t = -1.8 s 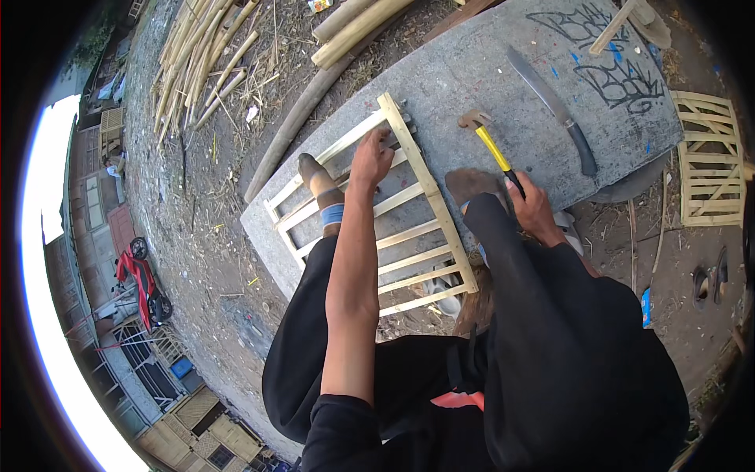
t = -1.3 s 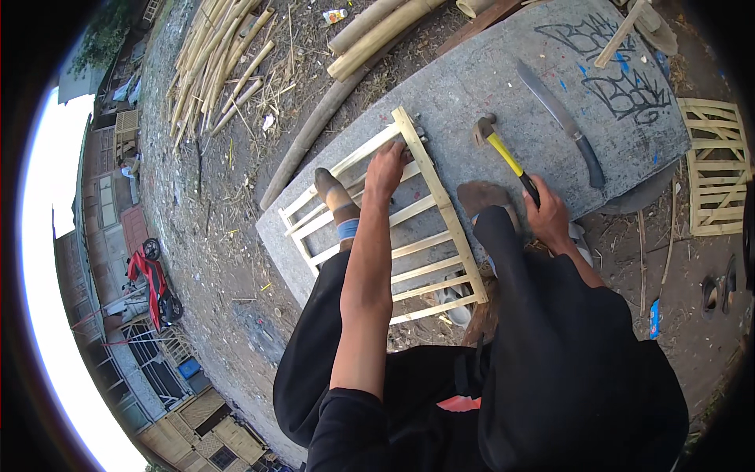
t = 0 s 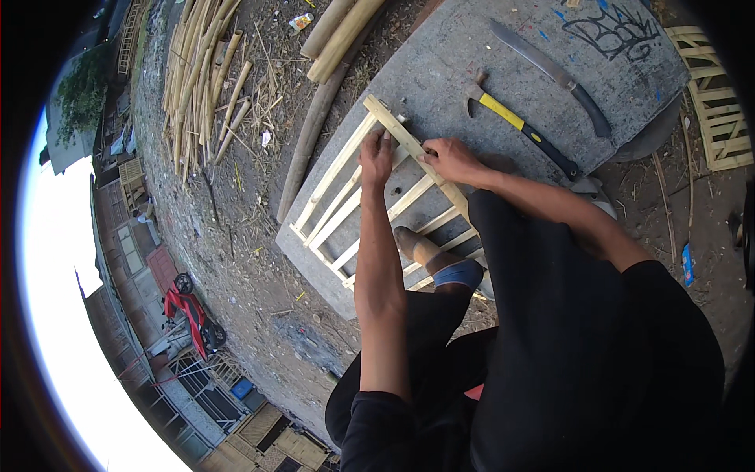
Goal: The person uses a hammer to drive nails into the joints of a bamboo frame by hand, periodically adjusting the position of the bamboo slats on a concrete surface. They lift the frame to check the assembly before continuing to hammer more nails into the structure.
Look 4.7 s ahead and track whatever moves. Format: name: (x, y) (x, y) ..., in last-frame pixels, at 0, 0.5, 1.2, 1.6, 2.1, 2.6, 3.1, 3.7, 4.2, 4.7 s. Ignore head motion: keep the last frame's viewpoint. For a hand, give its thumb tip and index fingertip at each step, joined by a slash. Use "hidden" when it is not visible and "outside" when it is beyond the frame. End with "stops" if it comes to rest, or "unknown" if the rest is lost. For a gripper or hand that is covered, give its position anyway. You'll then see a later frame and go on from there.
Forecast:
slatted bamboo frame: (383, 212) (384, 213) (385, 212) (383, 215) (392, 217) (391, 230) stops
left hand: (387, 135)/(387, 130) (386, 137)/(387, 132) (384, 132)/(390, 133) (382, 132)/(384, 132) (396, 141)/(376, 145) (400, 137)/(376, 152) (402, 139)/(375, 153) (399, 138)/(375, 143) stops
right hand: (419, 160)/(424, 152) (419, 158)/(424, 153) (419, 158)/(425, 154) (416, 158)/(423, 152) (427, 154)/(434, 150) (432, 149)/(441, 146) (427, 150)/(438, 147) (430, 150)/(442, 148) (430, 151)/(442, 148) (464, 140)/(464, 127)

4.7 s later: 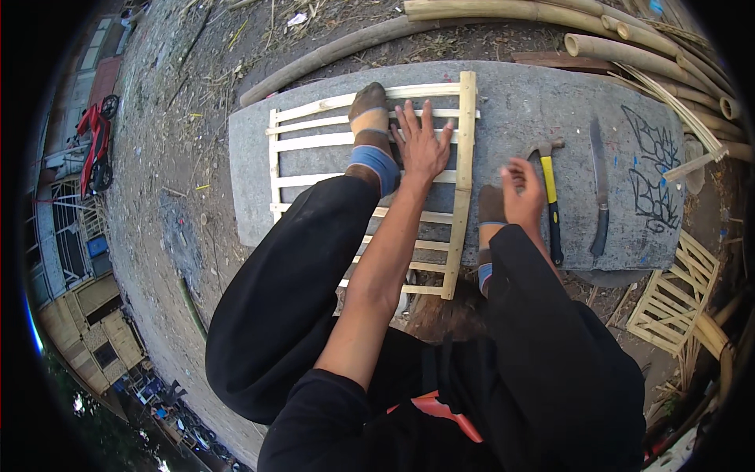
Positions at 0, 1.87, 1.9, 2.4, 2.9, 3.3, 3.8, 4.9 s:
claw hammer with yellow and black handle: (551, 198) (513, 147) (508, 146) (518, 138) (518, 143) (541, 158) (515, 140) (519, 151)
right hand: (504, 172)/(510, 163) (523, 173)/(530, 169) (520, 172)/(529, 169) (528, 168)/(535, 167) (524, 170)/(531, 167) (530, 174)/(537, 169) (527, 169)/(535, 169) (526, 177)/(532, 181)

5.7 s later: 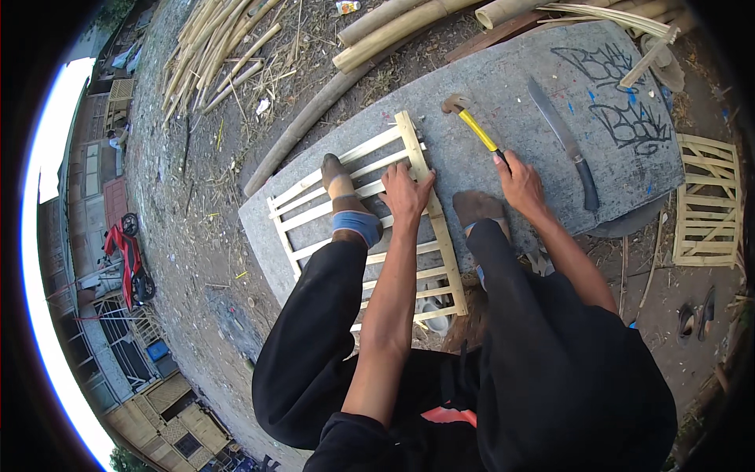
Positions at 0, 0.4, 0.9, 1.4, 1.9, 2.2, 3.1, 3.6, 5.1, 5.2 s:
claw hammer with yellow and black handle: (480, 133) (469, 155) (461, 146) (469, 155) (467, 151) (471, 148) (465, 154) (475, 146) (513, 149) (514, 145)
slatted bamboo frame: (368, 230) (364, 230) (361, 234) (362, 233) (363, 233) (364, 235) (366, 234) (364, 232) (327, 233) (318, 243)
left hand: (434, 177)/(407, 167) (439, 174)/(399, 151) (437, 161)/(394, 149) (433, 169)/(400, 145) (434, 169)/(405, 148) (435, 166)/(401, 148) (437, 167)/(406, 144) (433, 168)/(404, 148) (364, 158)/(330, 147) (332, 164)/(299, 158)
right hand: (495, 159)/(503, 161) (489, 174)/(499, 173) (480, 165)/(491, 163) (488, 173)/(497, 171) (477, 171)/(485, 165) (489, 167)/(499, 162) (485, 168)/(496, 164) (491, 166)/(501, 161) (521, 187)/(529, 171) (522, 185)/(531, 169)

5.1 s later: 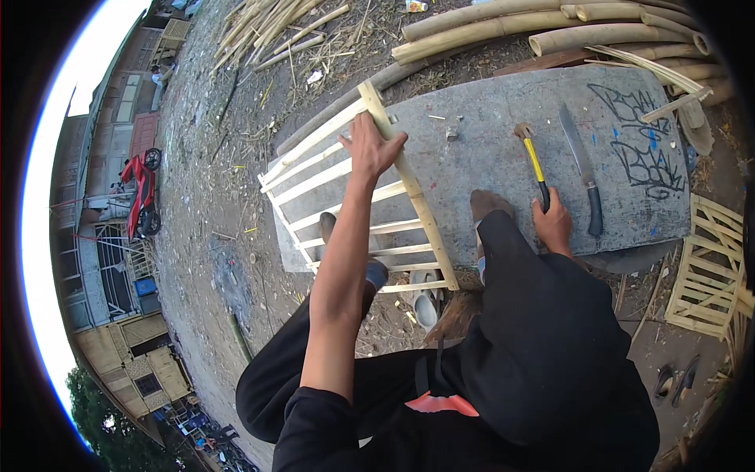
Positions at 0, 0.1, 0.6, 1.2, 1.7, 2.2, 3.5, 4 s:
claw hammer with yellow and black handle: (536, 165) (537, 162) (538, 163) (529, 170) (570, 161) (572, 130) (615, 140) (509, 123)
slatted bamboo frame: (352, 195) (342, 199) (248, 269) (155, 214) (277, 160) (386, 146) (466, 156) (370, 143)
left hand: (402, 137)/(374, 121) (374, 133)/(346, 121) (213, 214)/(176, 164) (92, 247)/(71, 197) (141, 194)/(137, 153) (240, 138)/(243, 107) (345, 98)/(367, 109) (242, 96)/(255, 106)
right hand: (535, 201)/(547, 189) (537, 199)/(549, 188) (538, 198)/(549, 186) (553, 204)/(564, 197) (564, 191)/(572, 191) (553, 158)/(566, 161) (594, 169)/(610, 173) (489, 166)/(506, 164)

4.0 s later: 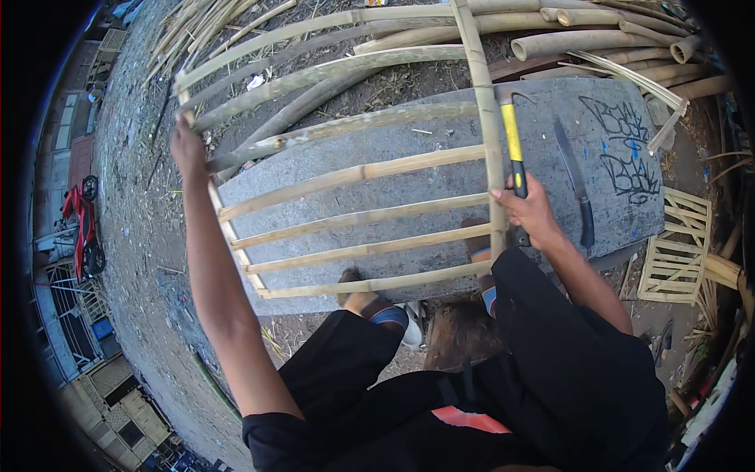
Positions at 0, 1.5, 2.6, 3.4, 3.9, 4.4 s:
claw hammer with yellow and black handle: (514, 144) (556, 200) (518, 206) (522, 205) (534, 194) (522, 206)
slatted bamboo frame: (354, 171) (369, 175) (371, 175) (366, 183) stops
left hand: (180, 115)/(196, 126) (481, 170)/(464, 157) (452, 199)/(436, 174) (455, 197)/(442, 171) stops
right hand: (494, 192)/(509, 188) (533, 228)/(540, 230) (526, 232)/(532, 232) (530, 229)/(536, 229) stops

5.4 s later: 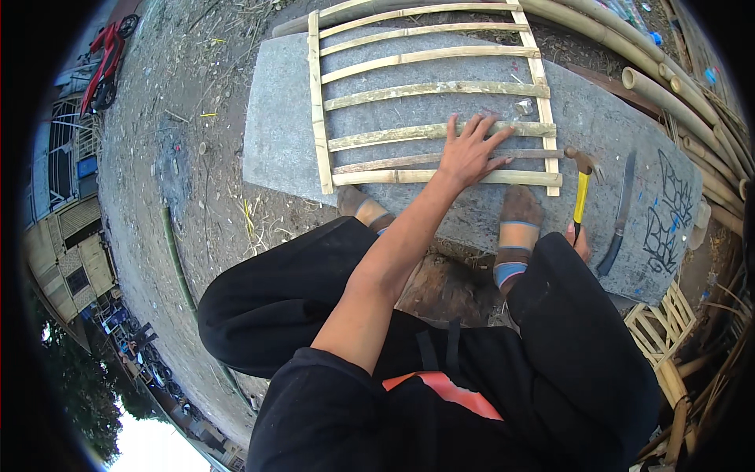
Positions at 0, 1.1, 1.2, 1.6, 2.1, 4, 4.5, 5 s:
claw hammer with yellow and black handle: (580, 201) (579, 218) (577, 218) (583, 218) stops
slatted bamboo frame: (434, 94) (436, 92) (435, 92) (433, 91) (434, 88) (132, 119) (143, 169) (148, 162)
left hand: (508, 162)/(511, 128) (458, 155)/(464, 140) (462, 156)/(466, 139) (461, 185)/(462, 150) (470, 184)/(480, 163) (45, 212)/(50, 204) (72, 281)/(79, 272) (71, 289)/(79, 277)
right hand: (571, 222)/(569, 229) (566, 235)/(564, 240) (566, 235)/(564, 240) (565, 237)/(563, 241) (570, 236)/(574, 237) (399, 164)/(408, 124) (373, 144)/(362, 124) (406, 146)/(413, 114)

